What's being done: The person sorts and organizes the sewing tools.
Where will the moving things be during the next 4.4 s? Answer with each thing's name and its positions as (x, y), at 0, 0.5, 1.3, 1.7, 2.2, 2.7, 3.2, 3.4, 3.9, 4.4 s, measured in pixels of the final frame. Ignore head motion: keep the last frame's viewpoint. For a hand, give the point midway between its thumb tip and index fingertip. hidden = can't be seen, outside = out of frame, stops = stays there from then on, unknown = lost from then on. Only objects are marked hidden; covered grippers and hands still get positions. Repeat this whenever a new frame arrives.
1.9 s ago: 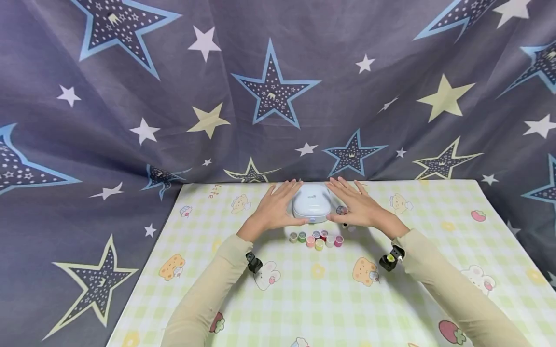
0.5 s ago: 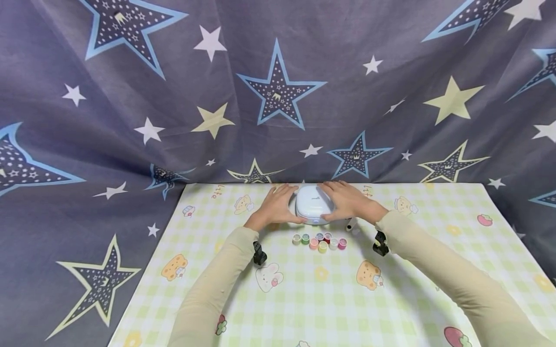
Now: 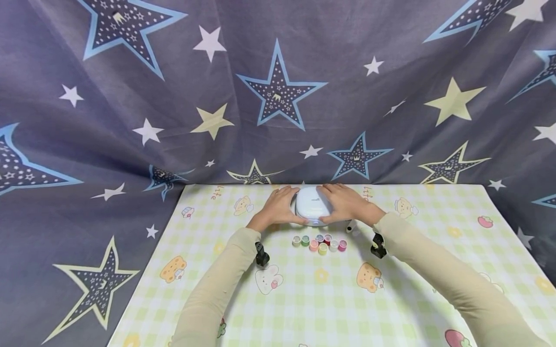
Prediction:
pale blue sewing box lid: (313, 202) (313, 202) (313, 202) (313, 202) (313, 202) (312, 202) (312, 201) (313, 201) (314, 198) (314, 191)
right hand: (311, 202) (312, 202) (312, 203) (312, 203) (312, 202) (313, 202) (312, 202) (312, 201) (313, 198) (315, 189)

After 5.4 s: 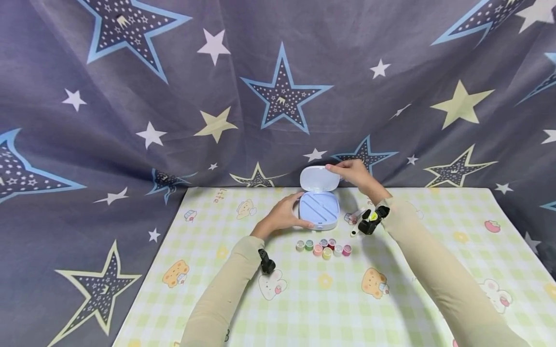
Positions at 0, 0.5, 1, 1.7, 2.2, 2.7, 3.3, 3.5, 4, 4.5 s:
right hand: (322, 169) (323, 165) (325, 165) (328, 168) (329, 170) (327, 172) (313, 199) (313, 202) stops

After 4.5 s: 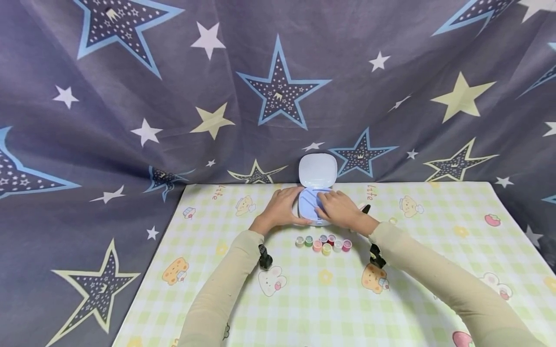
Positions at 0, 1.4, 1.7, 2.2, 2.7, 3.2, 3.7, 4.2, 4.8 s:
blue divider tray: (314, 204) (314, 207) (314, 207) (315, 204) (316, 203) (321, 199) (350, 187) (380, 188) (393, 193)
right hand: (310, 201) (310, 202) (309, 203) (310, 201) (310, 200) (316, 195) (344, 185) (374, 185) (387, 192)

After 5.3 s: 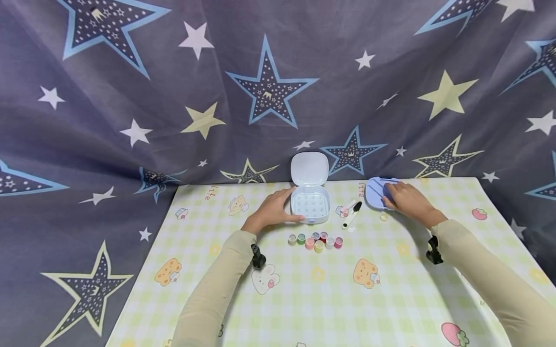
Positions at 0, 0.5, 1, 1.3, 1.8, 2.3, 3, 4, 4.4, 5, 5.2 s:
right hand: (377, 191) (375, 193) (372, 194) (370, 194) (369, 194) (370, 194) (348, 196) (326, 240) stops

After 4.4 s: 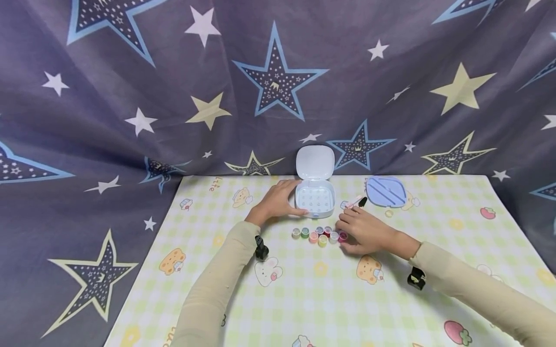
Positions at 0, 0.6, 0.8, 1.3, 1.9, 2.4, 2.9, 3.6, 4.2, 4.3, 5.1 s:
magenta thread spool: (342, 237) (343, 235) (343, 234) (344, 229) (329, 202) (323, 190) (316, 188) (309, 190) (306, 193) stops
right hand: (330, 236) (332, 235) (332, 235) (336, 226) (322, 200) (316, 188) (310, 186) (303, 189) (298, 190) stops

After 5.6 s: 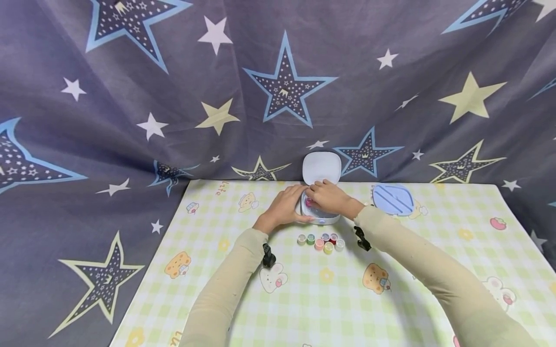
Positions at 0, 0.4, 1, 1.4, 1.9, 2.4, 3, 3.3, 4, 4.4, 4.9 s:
right hand: (301, 199) (302, 199) (302, 197) (303, 195) (315, 208) (328, 229) (332, 242) stops

